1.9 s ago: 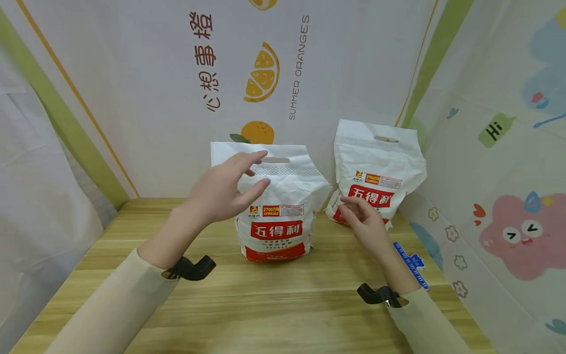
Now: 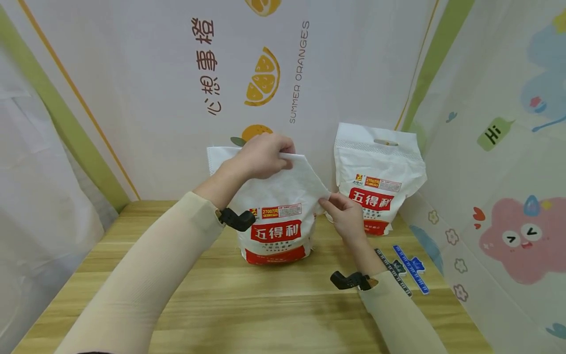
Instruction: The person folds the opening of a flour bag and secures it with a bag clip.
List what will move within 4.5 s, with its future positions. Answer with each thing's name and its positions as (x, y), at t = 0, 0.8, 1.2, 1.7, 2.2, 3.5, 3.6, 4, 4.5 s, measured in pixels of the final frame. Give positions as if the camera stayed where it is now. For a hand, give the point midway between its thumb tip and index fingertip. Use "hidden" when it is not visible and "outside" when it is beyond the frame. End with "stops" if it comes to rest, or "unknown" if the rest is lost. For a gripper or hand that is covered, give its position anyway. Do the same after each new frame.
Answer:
left hand: (286, 164) (293, 176) (289, 183) (291, 183) (289, 184) (279, 180) (278, 181) (277, 182) (286, 182)
right hand: (317, 198) (324, 200) (317, 201) (308, 198) (308, 200) (311, 206) (311, 207) (311, 209) (305, 200)

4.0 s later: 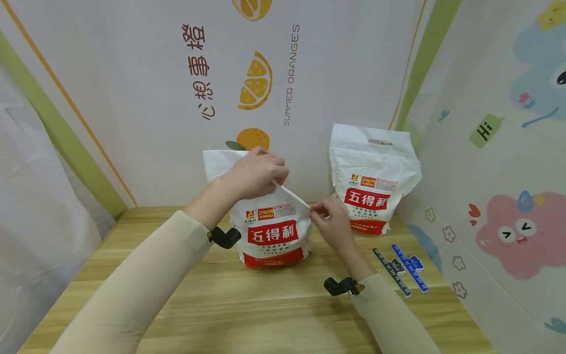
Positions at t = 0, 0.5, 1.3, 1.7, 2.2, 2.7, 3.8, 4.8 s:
right hand: (307, 210) (301, 202) (289, 189) (289, 189) (285, 187) (289, 189) (306, 206) (320, 216)

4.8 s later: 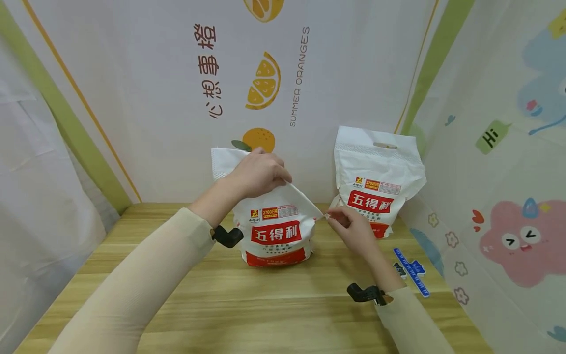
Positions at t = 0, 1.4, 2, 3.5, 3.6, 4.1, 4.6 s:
black bag clip: (399, 269) (387, 274) (383, 274) (389, 221) (390, 220) (395, 205) (390, 198)
right hand: (324, 217) (391, 269) (385, 270) (394, 221) (395, 219) (400, 206) (392, 196)

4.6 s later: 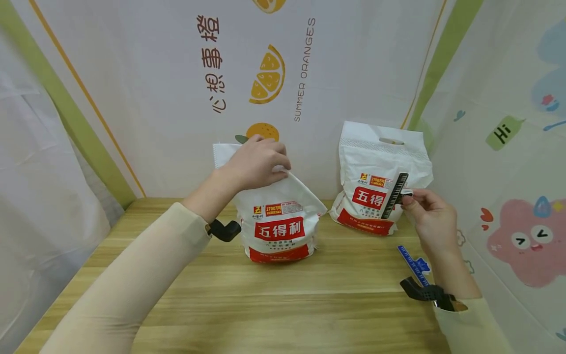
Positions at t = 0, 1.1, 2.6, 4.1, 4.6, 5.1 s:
black bag clip: (397, 196) (334, 181) (303, 192) stops
left hand: (283, 174) (280, 172) (283, 168) (285, 166) (270, 157) (270, 154)
right hand: (398, 194) (337, 181) (305, 187) (318, 211) stops

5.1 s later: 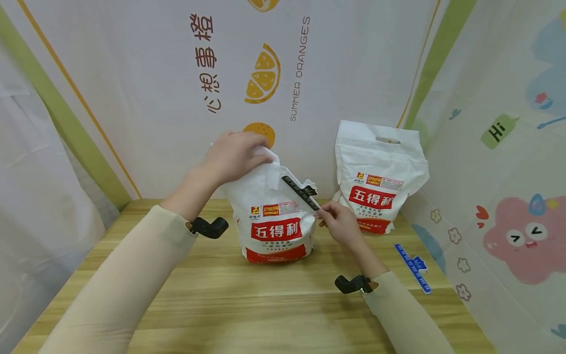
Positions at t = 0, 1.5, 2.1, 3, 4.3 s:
left hand: (266, 154) (223, 178) (225, 194) (228, 208) (251, 217)
right hand: (315, 213) (315, 212) (313, 209) (313, 212) (294, 219)

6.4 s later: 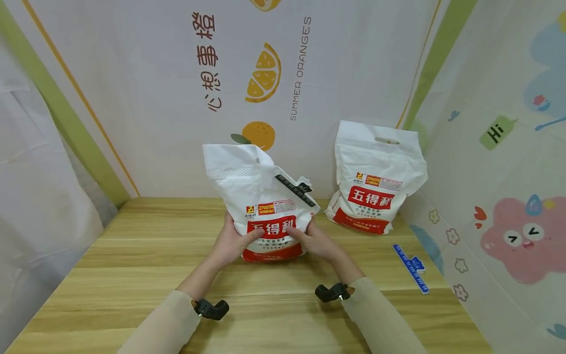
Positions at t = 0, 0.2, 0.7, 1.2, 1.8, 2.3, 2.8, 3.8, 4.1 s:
white and red flour bag: (266, 204) (262, 203) (253, 202) (246, 200) (237, 198) (229, 194) (220, 191) (202, 184) (198, 182)
black bag clip: (296, 189) (293, 188) (283, 187) (276, 185) (268, 182) (258, 178) (248, 174) (228, 167) (223, 165)
left hand: (250, 217) (247, 217) (238, 216) (231, 215) (222, 212) (215, 209) (205, 204) (186, 199) (181, 197)
right hand: (286, 219) (282, 220) (274, 219) (268, 216) (259, 215) (251, 210) (247, 204) (228, 200) (223, 198)

